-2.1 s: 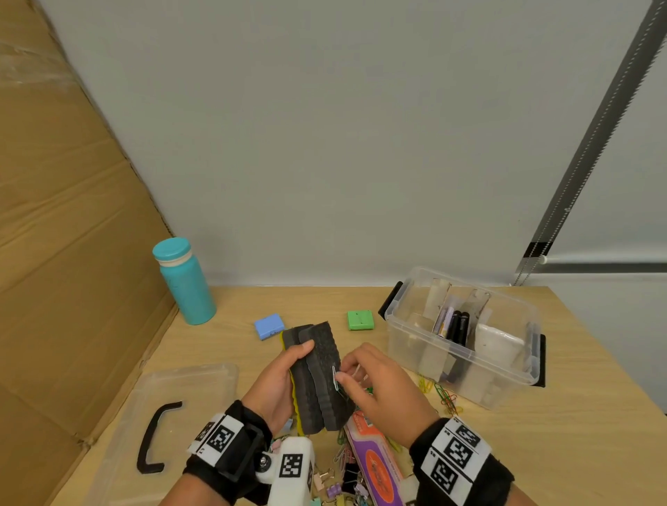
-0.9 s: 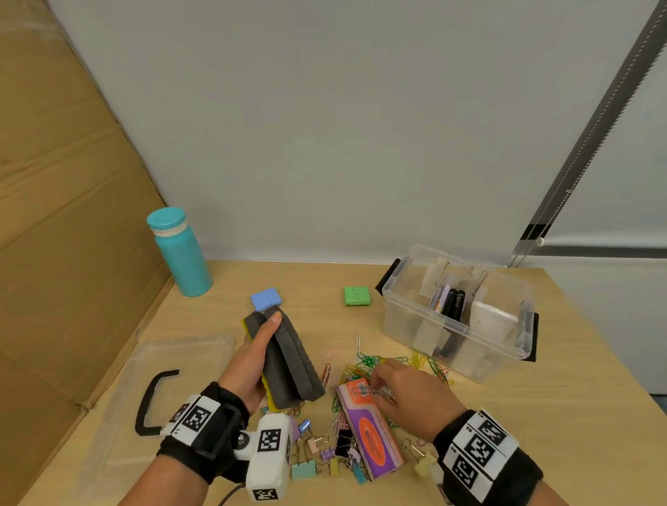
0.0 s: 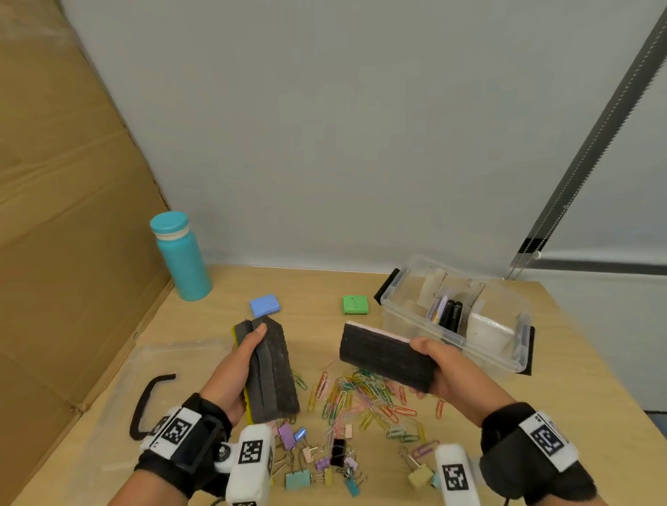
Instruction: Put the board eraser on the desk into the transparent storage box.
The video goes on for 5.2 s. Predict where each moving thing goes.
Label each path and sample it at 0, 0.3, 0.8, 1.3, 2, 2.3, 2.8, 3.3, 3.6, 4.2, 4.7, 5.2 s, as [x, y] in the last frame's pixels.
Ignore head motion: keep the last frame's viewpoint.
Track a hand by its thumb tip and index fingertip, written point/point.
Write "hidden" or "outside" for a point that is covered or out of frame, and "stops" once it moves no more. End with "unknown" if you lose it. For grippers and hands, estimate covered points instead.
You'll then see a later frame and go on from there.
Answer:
yellow-backed board eraser: [254, 376] [254, 374] [246, 376] [238, 382] [290, 372] [295, 369] [271, 377] [269, 383] [266, 383] [267, 382] [270, 385] [290, 371]
blue-backed board eraser: [277, 368] [277, 368] [272, 369] [268, 376] [317, 370] [316, 365] [414, 278] [409, 300] [408, 301] [410, 297] [404, 298] [410, 312]
purple and orange board eraser: [388, 356] [413, 308] [418, 294] [403, 299] [397, 319] [397, 319] [397, 319] [397, 319] [397, 319] [397, 319] [397, 319] hidden
left hand: [267, 327]/[283, 344] [270, 330]/[285, 349] [264, 329]/[279, 346] [259, 337]/[276, 354] [309, 335]/[304, 330] [314, 328]/[305, 325] [283, 328]/[287, 338] [281, 345]/[272, 343] [278, 345]/[271, 331] [279, 344]/[258, 320] [281, 346]/[263, 325] [296, 342]/[301, 346]
right hand: [408, 344]/[393, 355] [440, 309]/[431, 300] [438, 301]/[430, 284] [418, 296]/[412, 297] [343, 382]/[330, 342] [346, 419]/[313, 381] [422, 303]/[415, 280] [421, 300]/[420, 293] [408, 304]/[417, 306] [410, 286]/[417, 284] [416, 298]/[417, 307] [492, 326]/[508, 309]

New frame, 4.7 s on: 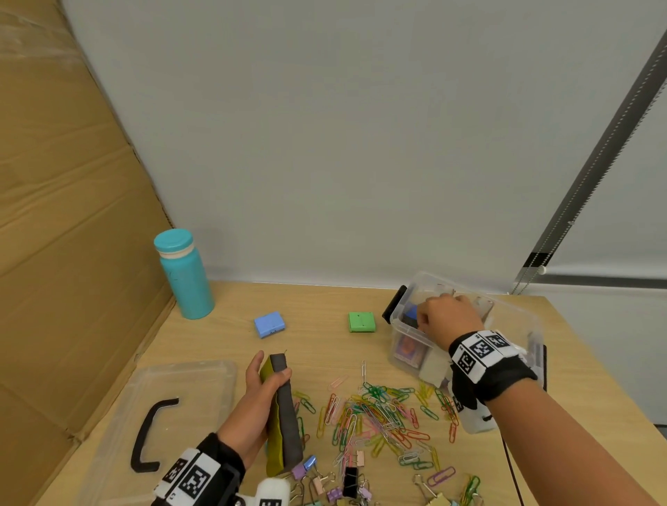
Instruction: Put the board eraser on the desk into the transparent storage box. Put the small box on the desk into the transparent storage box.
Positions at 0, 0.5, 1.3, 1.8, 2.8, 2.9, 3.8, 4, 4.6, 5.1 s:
yellow-backed board eraser: [282, 414] [295, 399] [441, 294] [440, 317] [425, 320] stops
blue-backed board eraser: [413, 316] [419, 330] hidden hidden hidden hidden hidden hidden hidden hidden
small green box: [362, 321] [362, 321] [362, 321] [362, 321] [362, 321] [363, 320] [377, 299] [423, 298] [416, 323] [408, 331]
small blue box: [269, 323] [269, 323] [269, 323] [269, 323] [276, 321] [279, 322] [283, 334] [286, 341] [305, 348] [399, 334]
left hand: [290, 369]/[271, 346] [306, 365]/[309, 368] [444, 308]/[429, 288] [434, 309]/[436, 294] [270, 332]/[266, 317] [271, 333]/[266, 319] [292, 348]/[283, 323] [294, 357]/[285, 329] [313, 359]/[302, 329] [407, 357]/[398, 311]
right hand: [426, 316]/[427, 326] [505, 345]/[519, 327] [507, 346]/[542, 324] [507, 346]/[540, 324] [358, 331]/[355, 312] [345, 332]/[343, 308] [379, 314]/[371, 280] [433, 300]/[428, 272] [435, 343]/[418, 311] [418, 328]/[400, 310]

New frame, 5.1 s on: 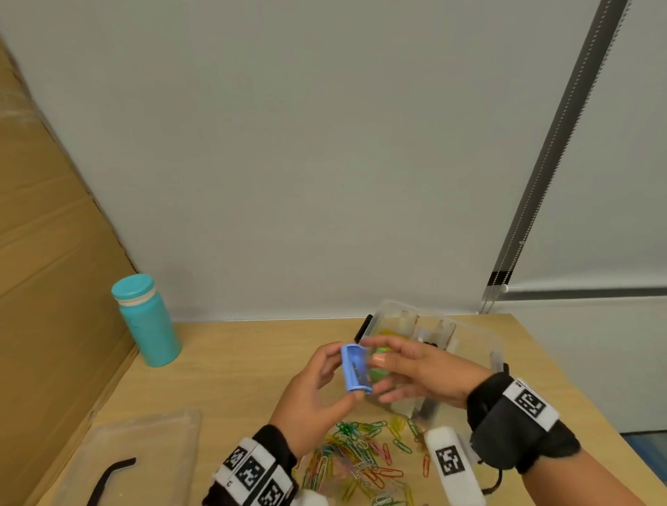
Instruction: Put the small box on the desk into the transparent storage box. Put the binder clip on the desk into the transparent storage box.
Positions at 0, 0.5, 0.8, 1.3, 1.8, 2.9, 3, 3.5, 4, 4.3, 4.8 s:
small blue box: [356, 368] [395, 329] [378, 340] stops
black binder clip: hidden hidden hidden hidden outside outside outside outside outside [327, 495] hidden
small light teal binder clip: hidden hidden hidden hidden outside outside outside outside [488, 397] hidden hidden
small lilac binder clip: hidden hidden hidden hidden outside outside outside outside outside [341, 485] [435, 356]
left hand: [364, 392]/[355, 345] [370, 341]/[359, 322] [358, 349]/[349, 337] [357, 341]/[348, 332] [302, 448]/[311, 436] outside outside outside outside/[338, 502] [352, 486]/[351, 480] [443, 358]/[439, 351]
right hand: [373, 361]/[359, 343] [399, 323]/[402, 317] [383, 335]/[387, 327] [381, 330]/[373, 321] [403, 435]/[399, 434] outside outside outside [468, 376]/[469, 373] [455, 322]/[460, 314] [470, 373]/[479, 350]

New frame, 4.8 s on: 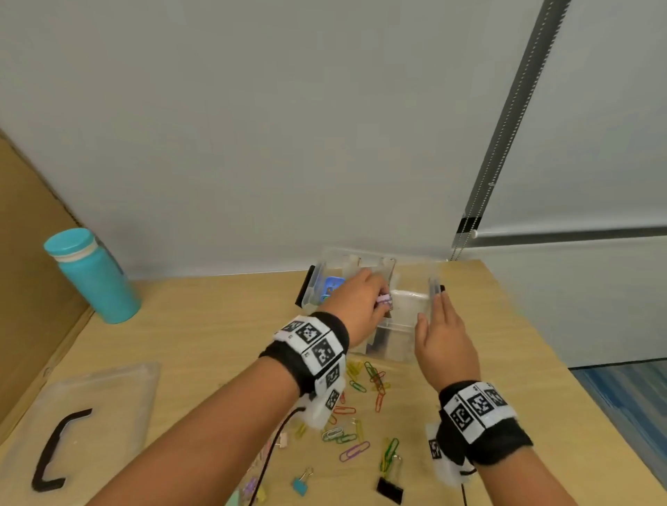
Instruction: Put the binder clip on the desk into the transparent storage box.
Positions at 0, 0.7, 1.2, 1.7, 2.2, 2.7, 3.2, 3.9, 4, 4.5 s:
black binder clip: [390, 489] [390, 489] [390, 489] [395, 484] [375, 426] hidden hidden hidden hidden hidden
small pale pink binder clip: [237, 473] [237, 473] [237, 473] [237, 473] [237, 473] [236, 473] [243, 461] [308, 414] [332, 385] hidden
left hand: [390, 301]/[388, 294] [397, 284]/[418, 274] [327, 463]/[331, 443] [305, 490]/[314, 479] [242, 421]/[251, 425] [238, 473]/[241, 454] [245, 466]/[249, 448] [314, 423]/[318, 407] [340, 395]/[343, 379] [415, 283]/[410, 268]
right hand: [422, 315]/[434, 293] [422, 317]/[438, 295] [392, 367]/[385, 341] [394, 493]/[382, 484] [365, 418]/[352, 428] [275, 437]/[283, 423] [315, 384]/[321, 384] [429, 286]/[427, 274] [427, 310]/[436, 289] [429, 316]/[441, 296]

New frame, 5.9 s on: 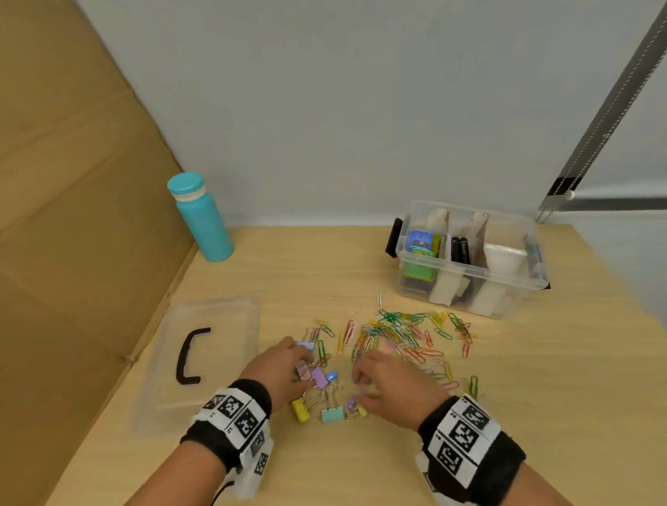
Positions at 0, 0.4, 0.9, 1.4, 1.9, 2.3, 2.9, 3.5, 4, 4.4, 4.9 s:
large purple binder clip: [319, 378] [319, 378] [319, 378] [321, 379] [321, 380] [361, 341] [470, 290] hidden hidden hidden hidden
shiny blue binder clip: [331, 376] [331, 376] [331, 376] [331, 372] [376, 375] hidden hidden hidden hidden hidden hidden
small purple binder clip: [351, 404] [360, 401] [380, 366] hidden hidden hidden hidden hidden hidden hidden hidden
small yellow binder clip: [362, 410] [373, 398] [389, 381] hidden hidden hidden hidden hidden hidden hidden hidden
left hand: [312, 380]/[314, 354] [308, 370]/[312, 348] [308, 365]/[301, 359] [327, 383]/[323, 364] [328, 384]/[325, 374] [368, 345]/[359, 342] [475, 297]/[470, 294] [504, 242]/[503, 215] [429, 262]/[431, 251] [310, 364]/[299, 341] [301, 374]/[302, 350]
right hand: [357, 391]/[355, 379] [358, 403]/[353, 398] [381, 354]/[372, 360] [341, 372]/[333, 361] [364, 375]/[367, 380] [521, 240]/[514, 242] [528, 255]/[534, 235] [527, 266]/[541, 240] [530, 267]/[541, 244] [484, 286]/[482, 261] [335, 429]/[326, 403]

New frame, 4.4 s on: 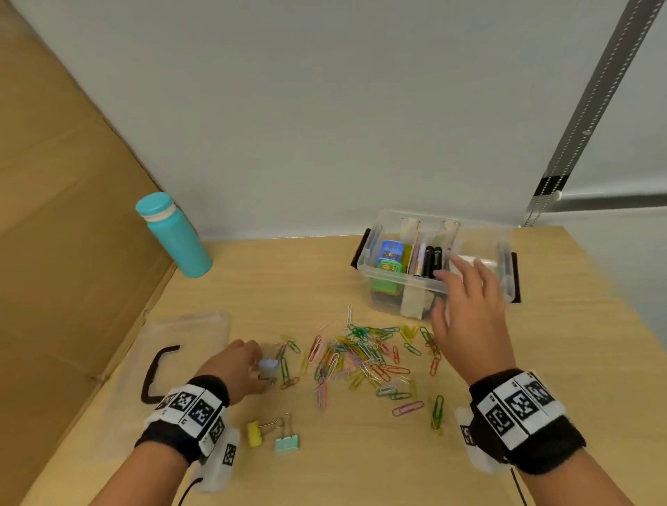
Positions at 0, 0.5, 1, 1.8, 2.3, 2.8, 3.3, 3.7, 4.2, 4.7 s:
large mint binder clip: [287, 443] [287, 444] [295, 414] hidden hidden hidden hidden [471, 246] hidden hidden
large pale blue binder clip: [268, 364] [268, 364] [268, 364] [268, 364] [268, 364] [267, 350] [459, 215] hidden hidden hidden
left hand: [270, 384]/[262, 359] [261, 393]/[263, 368] [248, 376]/[258, 370] [257, 383]/[261, 370] [235, 375]/[237, 366] [240, 369]/[241, 364] [314, 345]/[312, 341] [337, 352]/[335, 349] [429, 285]/[426, 283] [480, 242]/[473, 236]
right hand: [440, 301]/[439, 275] [287, 452]/[282, 424] [293, 409]/[296, 397] [250, 447]/[264, 420] [285, 366]/[269, 354] [271, 365]/[268, 343] [455, 224]/[470, 224] [457, 233]/[468, 240] [492, 278]/[508, 253] [492, 279]/[513, 252]

